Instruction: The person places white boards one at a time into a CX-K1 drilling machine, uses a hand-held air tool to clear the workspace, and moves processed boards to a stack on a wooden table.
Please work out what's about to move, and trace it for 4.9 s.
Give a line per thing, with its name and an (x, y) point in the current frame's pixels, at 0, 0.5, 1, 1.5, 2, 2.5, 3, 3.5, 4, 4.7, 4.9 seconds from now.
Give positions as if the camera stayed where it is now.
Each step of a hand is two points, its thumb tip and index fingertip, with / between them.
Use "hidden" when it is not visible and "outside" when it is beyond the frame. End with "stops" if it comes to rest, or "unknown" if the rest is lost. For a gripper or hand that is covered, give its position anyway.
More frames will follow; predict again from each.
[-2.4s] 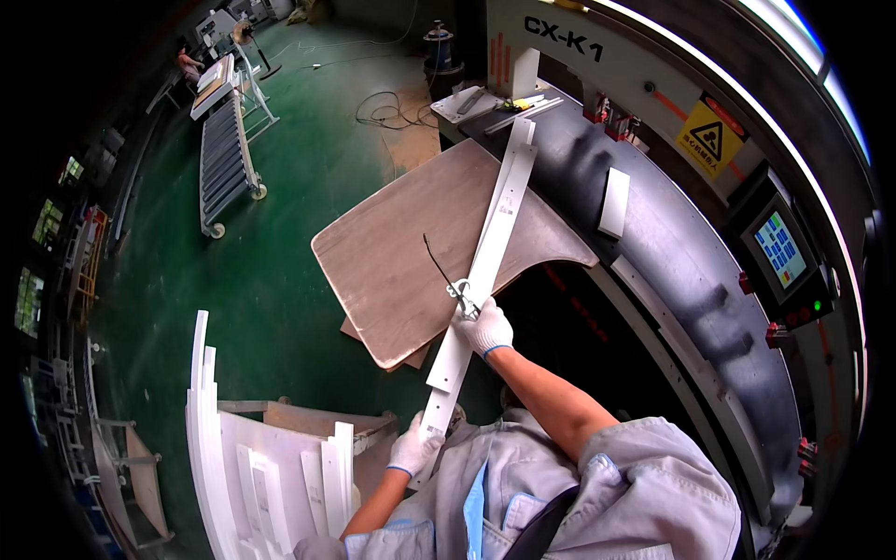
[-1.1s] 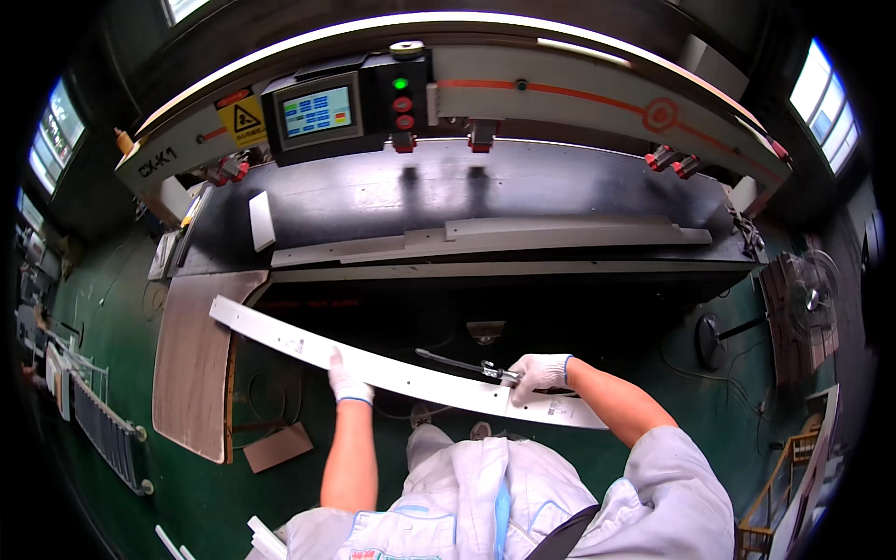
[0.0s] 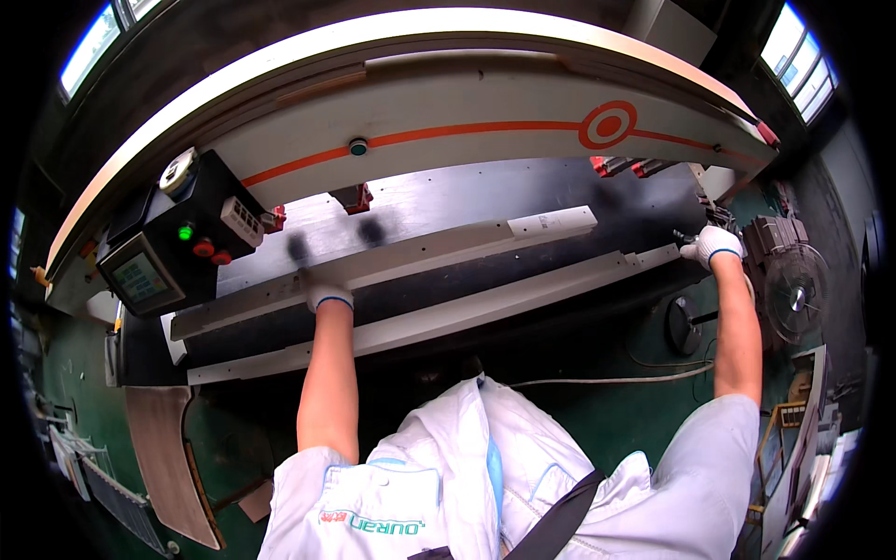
air blow gun with long black nozzle: (686, 239) (584, 232) (588, 273) (555, 299) (553, 271) (496, 379) (366, 499) (312, 541) (284, 559) outside outside
bundle of long white boards: (385, 263) (412, 281) (442, 276) (473, 313) (436, 314) (258, 381) stops
left hand: (308, 264)/(317, 256) (351, 282)/(360, 287) (445, 262)/(433, 273) (454, 289)/(437, 301) (405, 324)/(420, 339) (338, 494)/(348, 480) outside outside outside outside outside
right hand: (684, 255)/(702, 253) (603, 248)/(621, 258) (606, 290)/(611, 291) (572, 316)/(578, 319) (569, 290)/(575, 278) (510, 382)/(518, 366) (378, 495)/(377, 477) (314, 537)/(310, 523) outside/(293, 556) outside outside

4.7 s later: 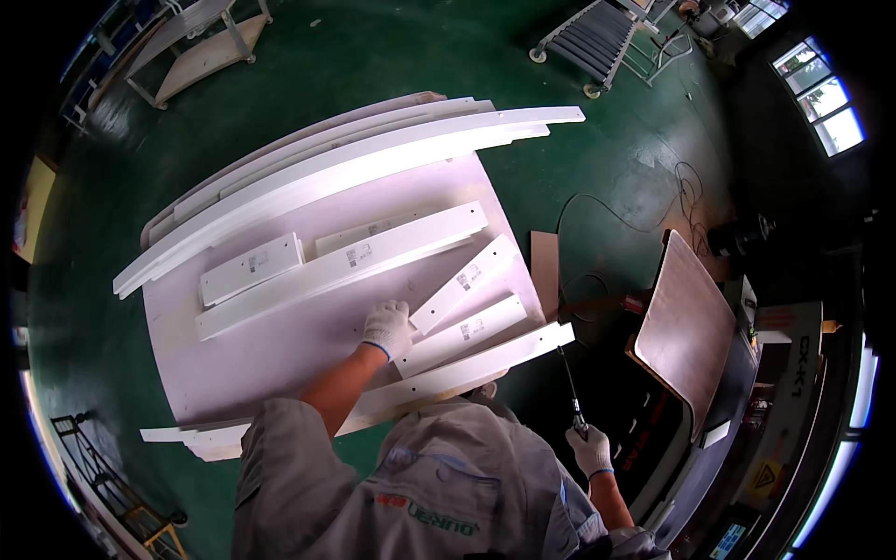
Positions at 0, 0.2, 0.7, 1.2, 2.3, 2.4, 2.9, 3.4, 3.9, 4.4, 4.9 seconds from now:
air blow gun with long black nozzle: (577, 412) (570, 417) (564, 419) (553, 416) (548, 422) (547, 418) (532, 405) (556, 418) (629, 469) (644, 476) (669, 444)
short white drilled boards with labels: (459, 287) (456, 304) (451, 311) stops
bunch of white drilled boards: (343, 266) (343, 266) (351, 270) (371, 306) (363, 309) (360, 307) (357, 317) (381, 277) (620, 293) (689, 316) (683, 342)
left hand: (413, 333)/(405, 313) (401, 356)/(394, 327) (354, 284)/(348, 268) (371, 328)/(361, 290) (373, 323)/(353, 294) (366, 317)/(344, 282) (364, 333)/(350, 299) (342, 321)/(328, 277) (588, 319)/(587, 290) (676, 319)/(671, 303) (670, 371)/(685, 349)
right hand: (575, 432)/(580, 441) (567, 437)/(573, 446) (559, 441)/(563, 447) (547, 436)/(550, 443) (543, 444)/(547, 445) (545, 441)/(549, 441) (532, 428)/(539, 427) (552, 442)/(551, 445) (621, 469)/(610, 473) (637, 477)/(628, 480) (664, 447)/(654, 455)

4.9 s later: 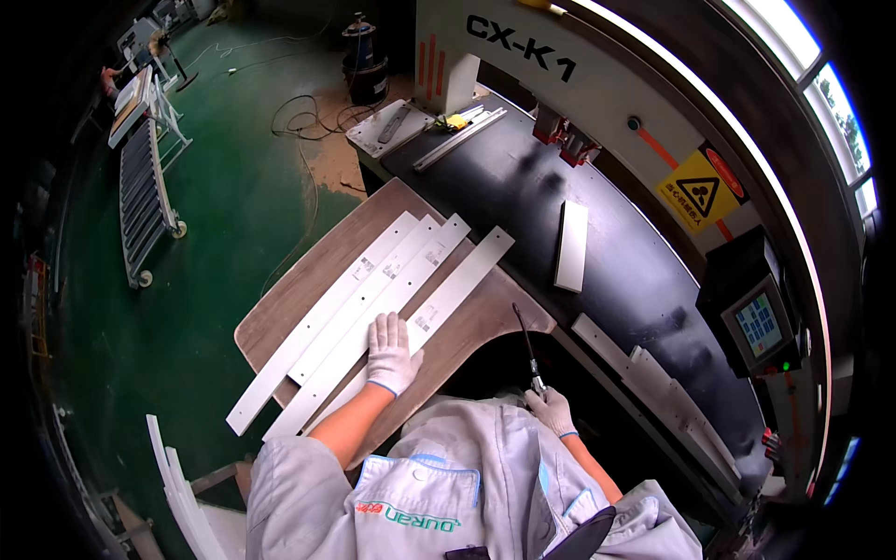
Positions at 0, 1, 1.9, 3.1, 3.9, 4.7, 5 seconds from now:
air blow gun with long black nozzle: (535, 374) (540, 323) (509, 321) (501, 308) (479, 271) (518, 210) (530, 212)
bunch of white drilled boards: (392, 322) (443, 308) (442, 330) (441, 325) (462, 262) (490, 217) (499, 218)
long white drilled board: (322, 315) (322, 315) (342, 313) (319, 301) stops
left hand: (425, 353)/(403, 319) (440, 337)/(417, 308) (366, 298)/(356, 275) (414, 346)/(387, 319) (460, 328)/(441, 272) (501, 213)/(495, 193) (504, 206)/(497, 187)
right hand: (531, 391)/(538, 403) (541, 343)/(548, 352) (507, 337)/(514, 341) (501, 331)/(508, 332) (481, 298)/(510, 267) (516, 226)/(535, 214) (522, 227)/(530, 215)

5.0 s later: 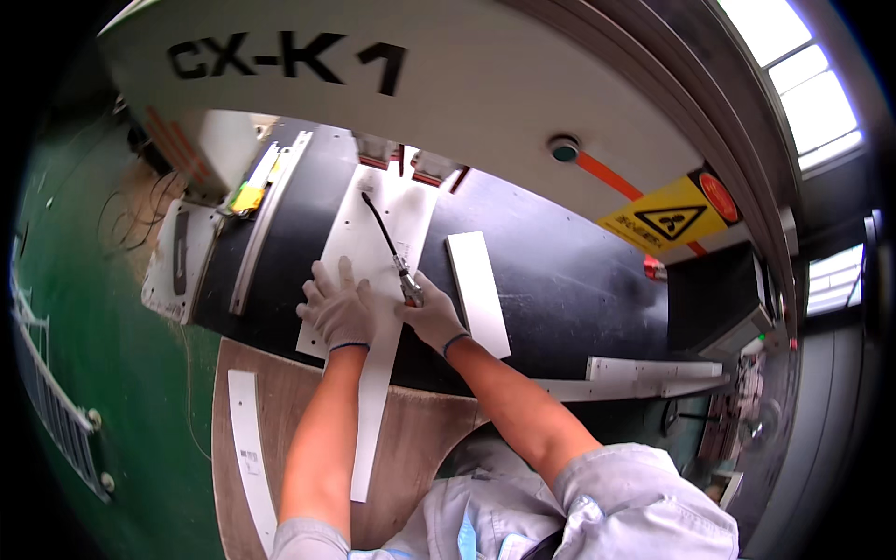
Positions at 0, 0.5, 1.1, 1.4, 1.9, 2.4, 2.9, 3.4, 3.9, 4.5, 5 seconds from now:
air blow gun with long black nozzle: (405, 276) (407, 272) (389, 262) (385, 261) (396, 261) (463, 294) (387, 211) (400, 185) (442, 256) (472, 302) (530, 304)
short plain white board: (479, 293) (479, 293) (479, 293) (479, 293) (479, 293) (477, 275) (394, 213) (400, 184) (406, 188) stops
bunch of white drilled boards: (367, 287) (355, 309) (350, 298) (349, 298) (361, 299) (367, 302) (369, 309) (368, 298) (369, 299) (366, 304) (370, 311)
left hand: (366, 283)/(345, 258) (329, 340)/(320, 314) (357, 378)/(316, 322) (365, 363)/(321, 307) (379, 354)/(332, 309) (403, 351)/(346, 305) (410, 353)/(353, 310) (412, 354)/(354, 310) (410, 350)/(350, 307) (403, 351)/(345, 307) unknown
right hand: (404, 306)/(406, 278) (405, 308)/(409, 278) (399, 301)/(398, 275) (398, 301)/(395, 280) (407, 301)/(403, 272) (469, 324)/(497, 310) (419, 232)/(419, 223) (416, 206)/(431, 189) (448, 281)/(463, 288) (466, 331)/(460, 340) (509, 332)/(499, 353)

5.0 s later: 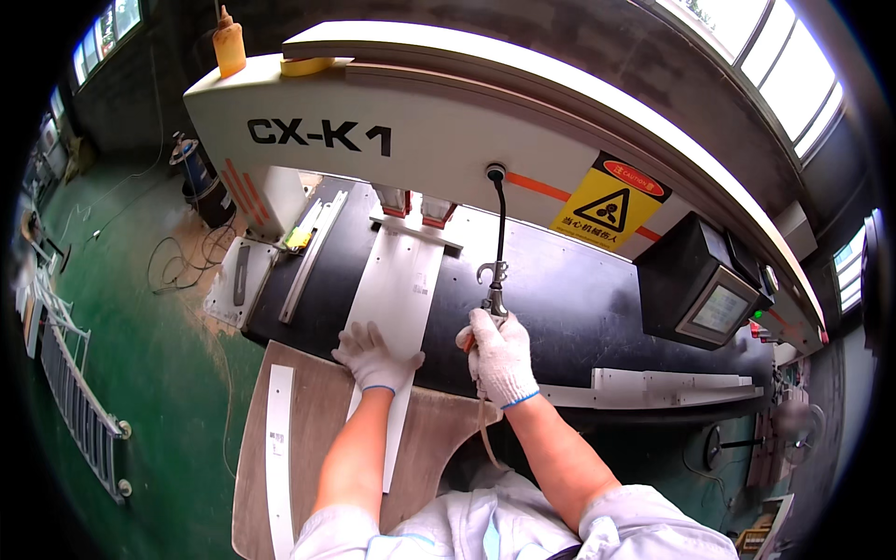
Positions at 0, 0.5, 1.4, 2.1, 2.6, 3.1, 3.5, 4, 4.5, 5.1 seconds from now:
air blow gun with long black nozzle: (497, 290) (514, 450) (501, 489) (453, 517) (477, 532) (528, 506) (558, 453) (574, 411) (573, 406) (573, 416)
bunch of white drilled boards: (392, 325) (394, 331) (383, 361) stops
long white drilled board: (277, 466) (277, 466) (289, 513) (300, 526) (268, 444) (265, 433) stops
right hand: (482, 312)/(478, 331) (526, 470)/(542, 473) (516, 498)/(524, 473) (474, 527)/(479, 510) (490, 551)/(502, 538) (532, 522)/(544, 517) (563, 468)/(573, 466) (584, 426)/(593, 416) (585, 420)/(597, 407) (580, 429)/(590, 421)

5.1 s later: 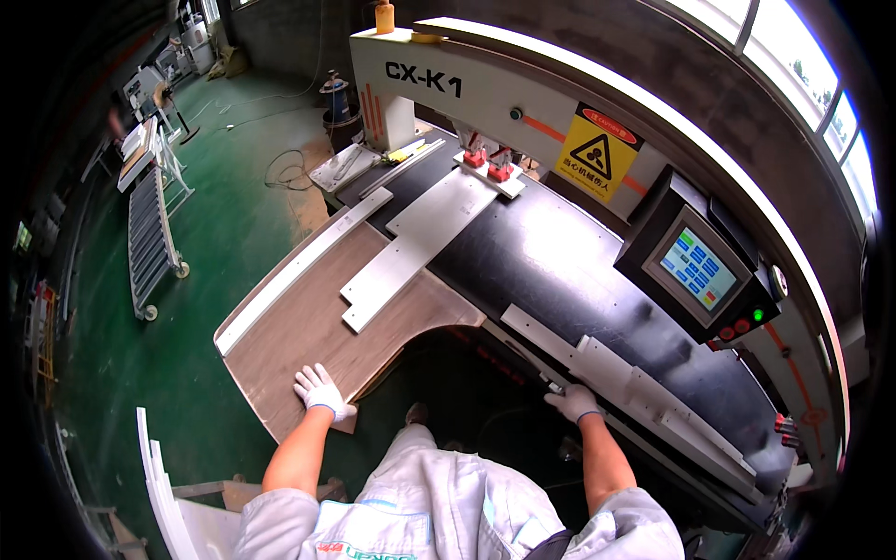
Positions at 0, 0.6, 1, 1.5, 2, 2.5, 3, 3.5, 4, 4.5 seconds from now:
air blow gun with long black nozzle: (550, 384) (530, 281) (500, 207) (509, 230) (452, 255) (339, 325) (365, 433) (392, 438) (417, 447) (399, 481)
short plain white board: (489, 175) (489, 175) (485, 180) (498, 211) (456, 235) (493, 245) stops
bunch of white drilled boards: (417, 242) (433, 225) (432, 223) (432, 230) (371, 312) (298, 387) (291, 418) (304, 407) (345, 380) (341, 402)
left hand: (357, 410)/(318, 365) (437, 263)/(410, 221) (452, 250)/(429, 213) (439, 273)/(419, 233) (369, 378)/(345, 325) (275, 424)/(273, 387) (353, 458)/(356, 449) (375, 471)/(366, 457) (413, 461)/(407, 450) (402, 468)/(395, 460)
right hand: (550, 398)/(565, 401) (524, 295)/(527, 313) (514, 216)/(516, 213) (517, 239)/(525, 241) (465, 261)/(484, 251) (359, 328)/(355, 316) (379, 440)/(386, 422) (410, 467)/(413, 445) (447, 466)/(447, 462) (423, 495)/(408, 469)

